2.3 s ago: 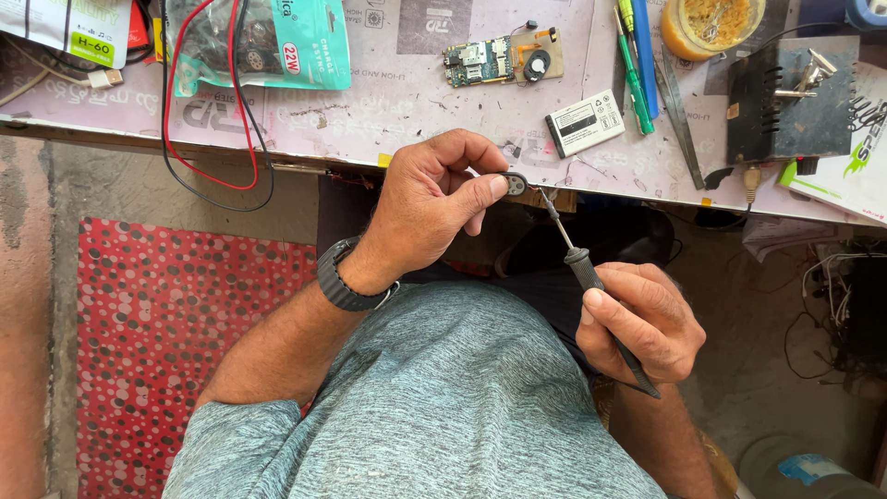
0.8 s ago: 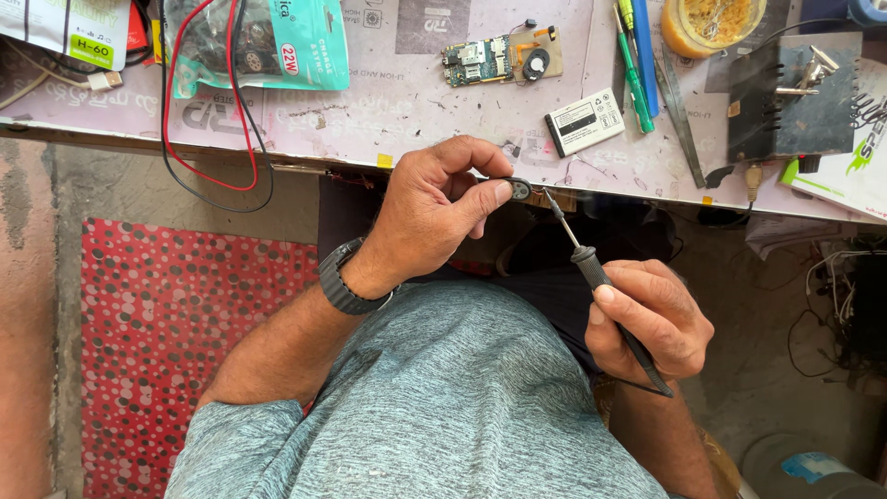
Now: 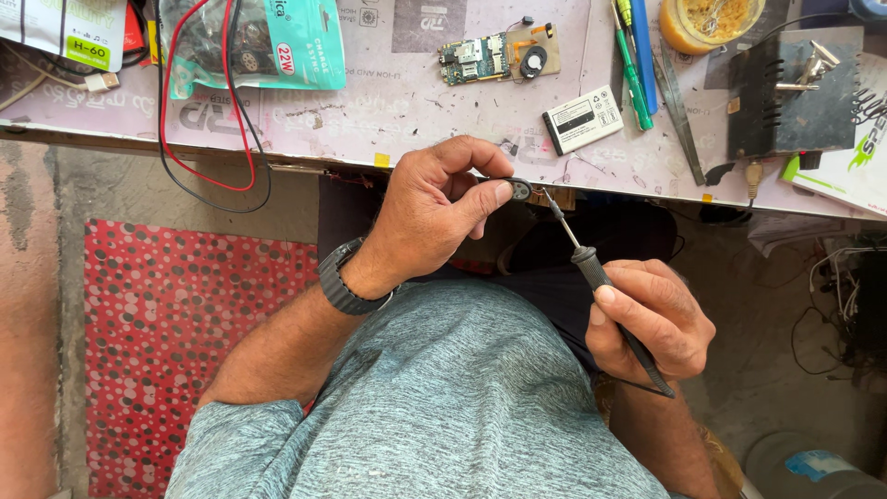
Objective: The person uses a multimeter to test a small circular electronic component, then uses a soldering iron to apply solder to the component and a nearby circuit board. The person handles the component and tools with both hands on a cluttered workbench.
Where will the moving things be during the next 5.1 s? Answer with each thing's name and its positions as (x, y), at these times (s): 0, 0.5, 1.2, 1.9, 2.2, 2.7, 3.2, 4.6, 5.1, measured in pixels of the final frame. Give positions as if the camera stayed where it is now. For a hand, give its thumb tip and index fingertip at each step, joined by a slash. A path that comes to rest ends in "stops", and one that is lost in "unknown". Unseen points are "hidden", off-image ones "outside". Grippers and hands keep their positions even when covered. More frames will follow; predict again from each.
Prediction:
grey soldering iron: (590, 268) (589, 268) (644, 192) (603, 152) (594, 153) (687, 164) (719, 116) (560, 37) (580, 44)
small oval speaker: (517, 189) (517, 190) (534, 200) (537, 202) (534, 202) (519, 196) hidden (501, 155) (501, 155)
round black component with white centre: (534, 61) (534, 61) (534, 61) (534, 61) (534, 61) (534, 61) (534, 61) (529, 78) (542, 86)
left hand: (506, 190)/(509, 176) (505, 190)/(508, 176) (519, 205)/(520, 192) (526, 210)/(533, 193) (524, 208)/(531, 198) (514, 206)/(514, 192) (521, 151)/(516, 130) (493, 75)/(500, 59) (496, 73)/(522, 54)
right hand: (591, 301)/(606, 288) (591, 302)/(606, 289) (609, 235)/(652, 218) (545, 213)/(610, 176) (552, 209)/(601, 180) (647, 213)/(684, 192) (659, 187)/(709, 158) (546, 100)/(550, 71) (550, 108)/(564, 75)

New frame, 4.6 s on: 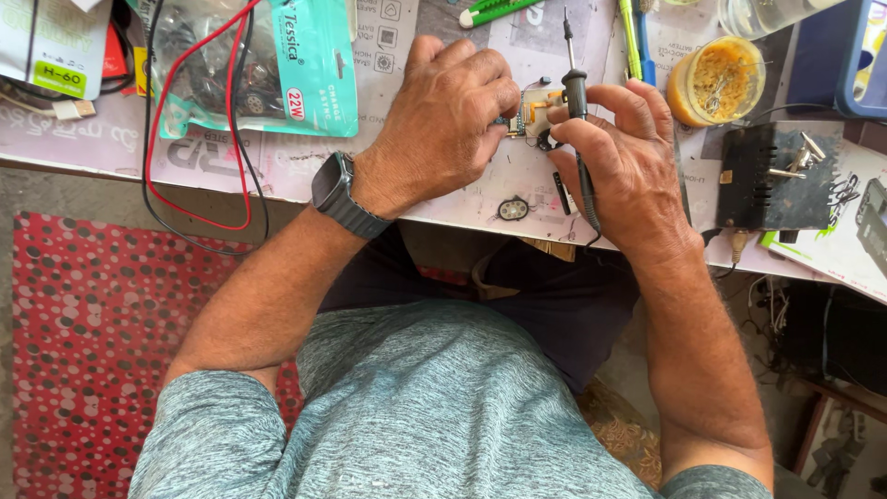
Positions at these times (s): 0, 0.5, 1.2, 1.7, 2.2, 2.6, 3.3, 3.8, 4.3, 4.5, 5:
grey soldering iron: (575, 94) (594, 103) (599, 107) (652, 116) outside (772, 273) (716, 200) (717, 196) (714, 198) stops
round black component with white centre: (546, 140) (559, 148) stops
phone circuit board: (524, 119) (531, 125) (559, 114) (564, 115) (547, 112) (524, 127) (522, 123) (525, 126) (520, 126) stops
left hand: (503, 122)/(512, 108) (508, 123)/(536, 107) (538, 140)/(547, 135) (545, 140)/(547, 134) (521, 152)/(534, 133) (501, 149)/(531, 89) (480, 134)/(515, 79) (476, 139)/(506, 90) (480, 139)/(513, 84) (478, 138)/(511, 85) (473, 143)/(509, 90)
right hand: (555, 151)/(565, 130) (557, 158)/(579, 136) (560, 164)/(583, 139) (589, 167)/(629, 153) outside (731, 329)/(777, 304) (657, 241)/(690, 216) (662, 243)/(692, 209) (658, 247)/(693, 212) stops

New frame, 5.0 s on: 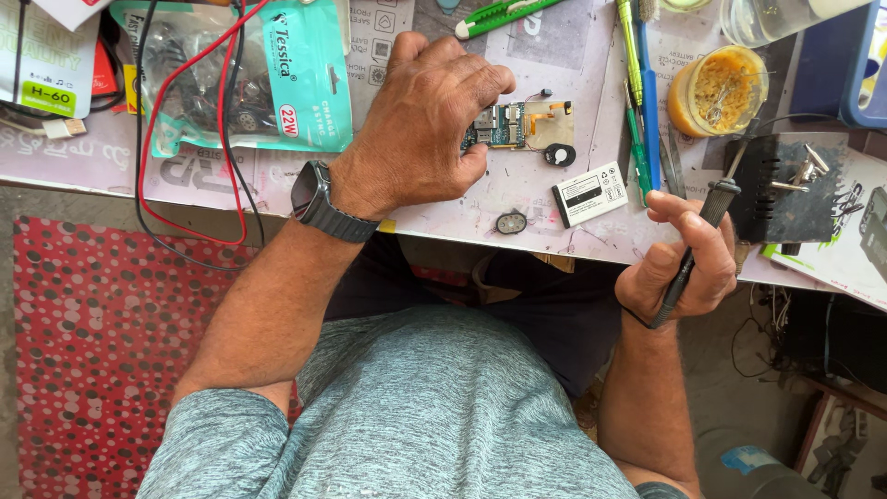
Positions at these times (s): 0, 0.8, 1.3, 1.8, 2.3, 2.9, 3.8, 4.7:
grey soldering iron: (717, 204) (756, 205) outside outside (883, 216) outside (616, 134) (613, 128)
phone circuit board: (517, 126) (518, 115) (518, 115) (518, 115) (518, 115) (518, 115) (555, 112) (556, 115)
left hand: (472, 139)/(509, 86) (488, 121)/(504, 66) (470, 97)/(473, 51) (463, 96)/(464, 60) (588, 455)/(648, 391) outside (538, 126)/(538, 119) (535, 140)/(542, 121)
right hand: (660, 251)/(691, 216) (718, 263)/(772, 227) outside outside (874, 239)/outside outside (559, 160)/(596, 132) (556, 158)/(588, 128)

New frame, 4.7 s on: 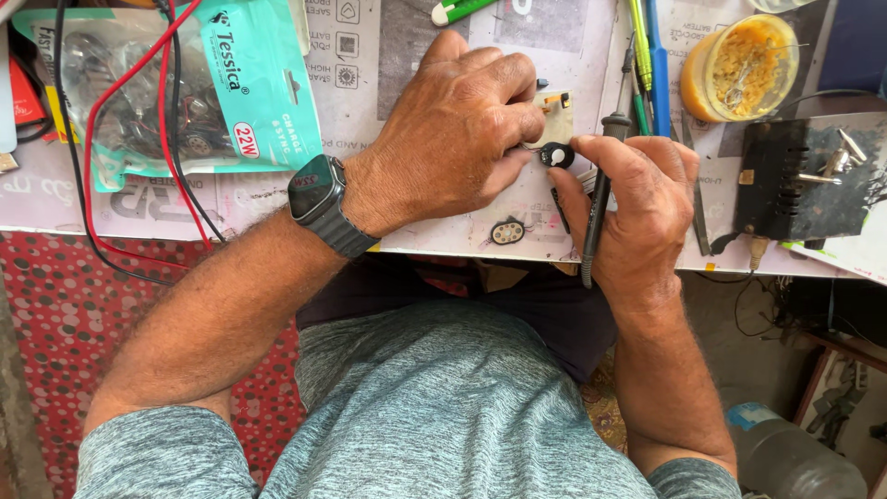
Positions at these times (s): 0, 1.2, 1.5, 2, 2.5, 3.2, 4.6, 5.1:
grey soldering iron: (614, 140) (622, 150) (623, 150) (622, 146) (669, 190) (623, 231) (612, 231) (610, 229)
left hand: (528, 151)/(535, 130) (532, 156)/(536, 140) (528, 158)/(539, 138) (534, 159)/(541, 135) (535, 158)/(557, 141) (534, 148)/(555, 149) (539, 157)/(552, 159) (538, 158)/(549, 157)
right hand: (551, 169)/(586, 142) (554, 181)/(601, 158) (554, 181)/(604, 158) (554, 176)/(602, 155) (611, 219)/(646, 181) (624, 248)/(635, 216) (606, 240)/(614, 216) (608, 239)/(615, 215)

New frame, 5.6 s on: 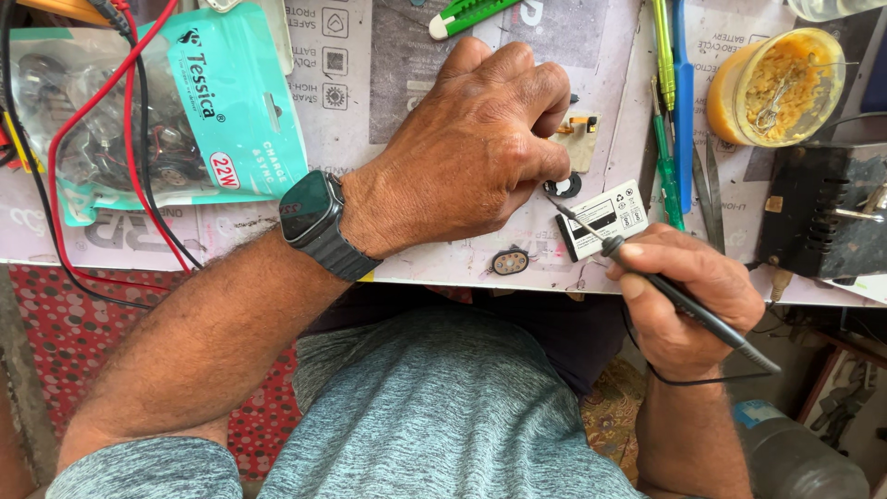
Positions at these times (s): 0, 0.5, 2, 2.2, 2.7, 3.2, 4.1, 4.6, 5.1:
grey soldering iron: (629, 256) (633, 254) (621, 260) (624, 254) (643, 253) (642, 248) (632, 185) (627, 177) (629, 177)
white phone battery: (601, 220) (601, 220) (601, 220) (601, 220) (601, 220) (624, 211) (603, 220) stops
left hand: (548, 177)/(557, 177) (548, 177)/(559, 179) (547, 181)/(557, 180) (548, 180)/(559, 180) (549, 176)/(560, 177) (528, 160)/(552, 143) (538, 168)/(533, 171) (528, 159)/(533, 169) (532, 162)/(535, 170)
right hand: (625, 267)/(633, 247) (625, 263)/(634, 243) (620, 268)/(628, 247) (620, 266)/(628, 244) (654, 272)/(658, 251) (592, 248)/(625, 238) (565, 203)/(589, 183) (558, 199)/(587, 174) (559, 199)/(589, 174)

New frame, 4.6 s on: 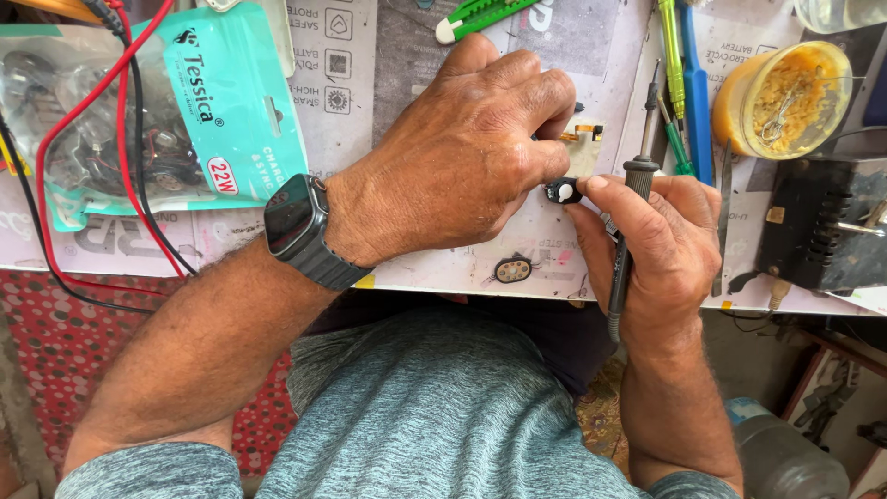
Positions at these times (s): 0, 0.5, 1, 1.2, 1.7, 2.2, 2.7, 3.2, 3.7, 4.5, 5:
grey soldering iron: (638, 186) (639, 185) (633, 182) (633, 181) (631, 178) (635, 178) (654, 189) (617, 272) (605, 273) (595, 270) (598, 269)
right hand: (565, 204)/(598, 182) (566, 204)/(601, 182) (562, 202)/(594, 180) (563, 204)/(595, 181) (562, 201)/(594, 174) (563, 204)/(595, 178) (583, 212)/(618, 185) (603, 282)/(628, 265) (598, 282)/(616, 262) (592, 275)/(602, 255) (595, 275)/(605, 254)

